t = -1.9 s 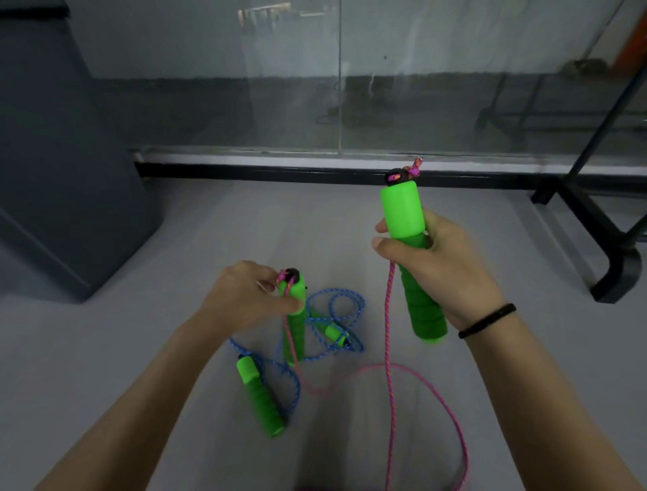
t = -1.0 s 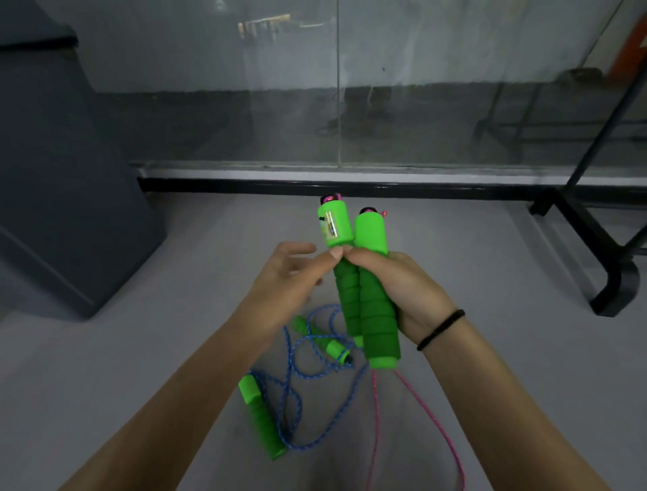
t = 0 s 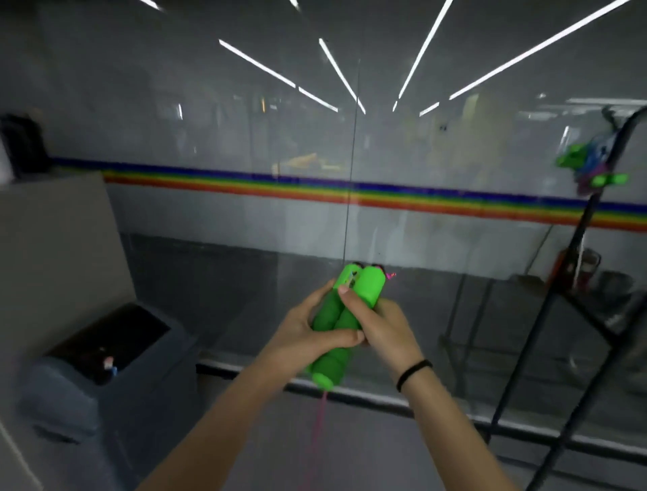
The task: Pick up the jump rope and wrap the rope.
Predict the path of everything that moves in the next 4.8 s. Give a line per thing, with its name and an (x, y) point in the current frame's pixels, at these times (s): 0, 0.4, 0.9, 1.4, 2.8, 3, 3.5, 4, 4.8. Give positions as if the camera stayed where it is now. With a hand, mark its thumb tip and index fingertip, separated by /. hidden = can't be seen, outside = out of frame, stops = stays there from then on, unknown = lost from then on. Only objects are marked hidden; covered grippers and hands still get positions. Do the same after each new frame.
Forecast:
pink jump rope with green handles: (344, 319) (351, 231) (354, 217) (337, 265) (365, 306) (363, 314) (362, 307) (350, 261) (379, 306)
left hand: (362, 343)/(347, 282) (365, 277)/(357, 193) (346, 259)/(357, 241) (326, 311)/(343, 266) (351, 343)/(373, 302) (336, 343)/(370, 307) (340, 365)/(381, 306) (360, 311)/(349, 274) (380, 371)/(384, 328)
right hand: (338, 288)/(339, 317) (380, 166)/(367, 245) (442, 179)/(379, 216) (330, 295)/(342, 300) (377, 323)/(389, 316) (373, 322)/(383, 313) (396, 281)/(392, 276) (376, 297)/(377, 320) (402, 305)/(412, 325)

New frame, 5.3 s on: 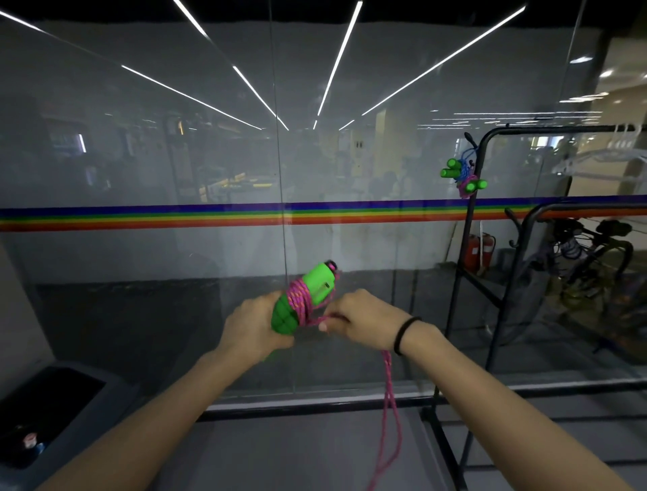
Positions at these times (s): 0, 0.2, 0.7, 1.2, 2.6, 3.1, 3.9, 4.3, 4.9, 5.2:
pink jump rope with green handles: (299, 302) (306, 336) (314, 302) (300, 324) (312, 341) (338, 358) (313, 304) (310, 300) (302, 308) (321, 308)
left hand: (294, 342)/(291, 312) (276, 350)/(301, 317) (325, 353)/(325, 330) (292, 366)/(283, 346) (295, 371)/(294, 337) (320, 397)/(341, 362) (330, 319)/(341, 320) (329, 311)/(331, 316) (322, 320)/(316, 314) (344, 323)/(336, 314)
right hand: (316, 321)/(324, 323) (315, 330)/(324, 321) (322, 310)/(326, 329) (323, 350)/(334, 365) (323, 354)/(328, 351) (322, 319)/(315, 322) (340, 296)/(345, 301) (362, 285)/(355, 294) (366, 289)/(355, 294) (355, 275)/(329, 264)

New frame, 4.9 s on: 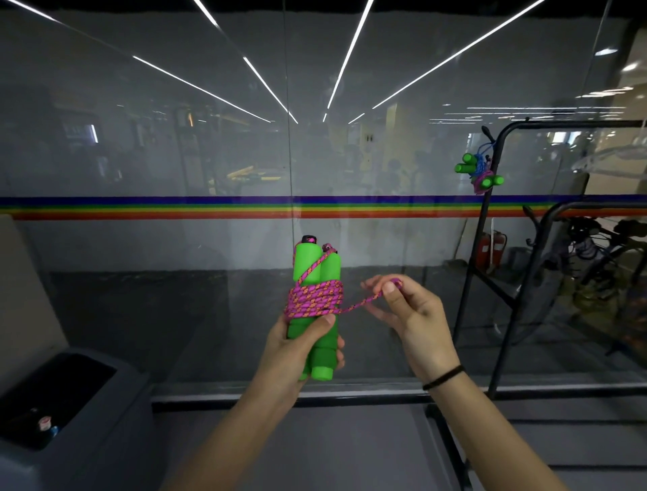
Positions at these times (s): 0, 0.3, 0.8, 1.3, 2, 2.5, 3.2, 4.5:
pink jump rope with green handles: (315, 304) (336, 304) (328, 298) (331, 311) (330, 319) (332, 327) (331, 325) (325, 347)
left hand: (335, 317)/(329, 309) (360, 320)/(351, 311) (350, 311)/(344, 300) (359, 324)/(343, 304) (355, 334)/(341, 318) (355, 343)/(342, 330) (355, 344)/(347, 329) (340, 370)/(339, 366)
right hand: (382, 286)/(371, 291) (373, 272)/(346, 259) (349, 304)/(345, 298) (349, 304)/(349, 304) (342, 313)/(342, 306) (344, 319)/(353, 313) (342, 319)/(344, 309) (345, 302)/(342, 295)

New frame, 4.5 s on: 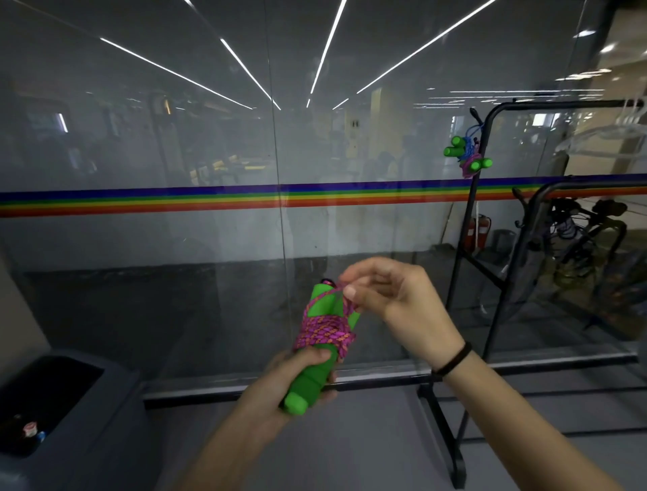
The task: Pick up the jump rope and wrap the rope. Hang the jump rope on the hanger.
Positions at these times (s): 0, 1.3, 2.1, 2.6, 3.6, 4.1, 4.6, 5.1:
pink jump rope with green handles: (325, 339) (349, 352) (446, 299) (480, 274) (502, 264) (503, 259) stops
left hand: (341, 362)/(339, 357) (364, 371)/(367, 370) (456, 260)/(461, 252) (496, 233)/(497, 230) (510, 231)/(512, 230) (460, 251)/(465, 252) (331, 356)/(338, 359) outside
right hand: (344, 292)/(341, 285) (351, 309)/(355, 305) (458, 244)/(459, 242) (499, 226)/(500, 223) (522, 227)/(523, 226) (487, 249)/(487, 253) (379, 343)/(377, 347) (270, 488)/outside

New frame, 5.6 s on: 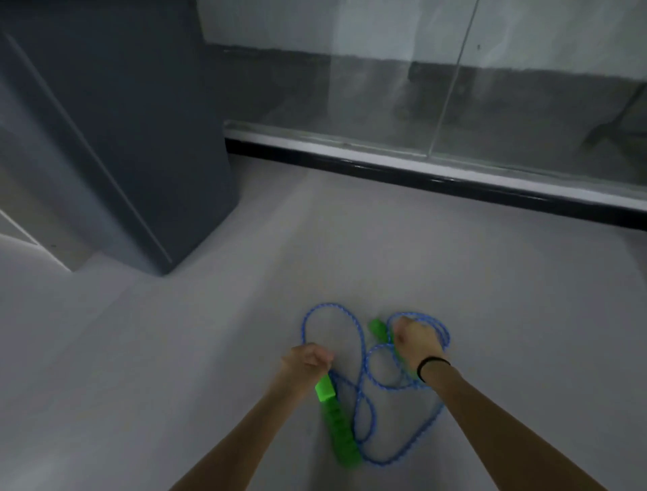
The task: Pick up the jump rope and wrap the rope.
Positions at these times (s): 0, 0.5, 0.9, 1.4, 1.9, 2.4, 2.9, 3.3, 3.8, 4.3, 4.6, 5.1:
blue jump rope with green handles: (366, 387) (364, 383) (377, 269) hidden hidden hidden hidden hidden hidden hidden hidden hidden
left hand: (333, 369)/(332, 364) (343, 394)/(326, 370) (361, 252)/(353, 241) unknown
right hand: (402, 337)/(397, 347) (389, 337)/(390, 329) (398, 198)/(417, 178) unknown

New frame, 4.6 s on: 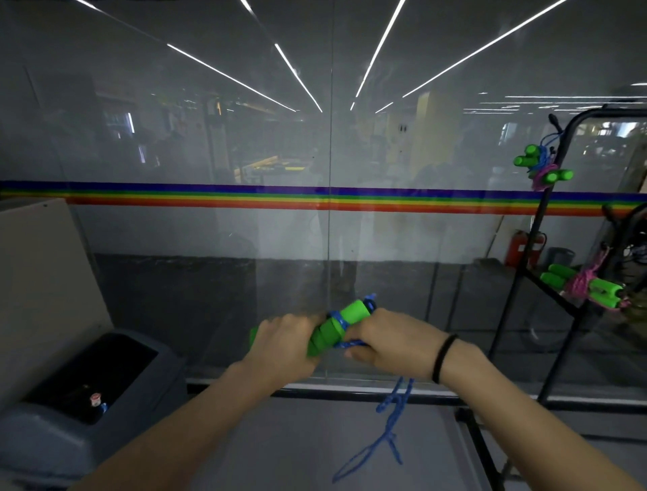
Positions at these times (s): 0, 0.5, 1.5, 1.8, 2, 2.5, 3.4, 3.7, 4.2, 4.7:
blue jump rope with green handles: (326, 334) (347, 340) (354, 381) (347, 331) (339, 301) (315, 347) (307, 299) (275, 300) (308, 325) (328, 283)
left hand: (316, 347)/(328, 323) (325, 357)/(332, 353) (333, 372)/(333, 370) (338, 354)/(344, 337) (341, 332)/(343, 313) (291, 333)/(299, 331) (311, 330)/(322, 313) (278, 321)/(279, 317) (292, 341)/(292, 331) (329, 309)/(326, 283)
right hand: (338, 349)/(345, 348) (345, 311)/(350, 312) (342, 370)/(358, 350) (356, 321)/(377, 327) (351, 319)/(355, 341) (369, 344)/(382, 346) (377, 324)/(391, 339) (359, 382)/(400, 382) (347, 332)/(373, 340) (348, 290)/(350, 290)

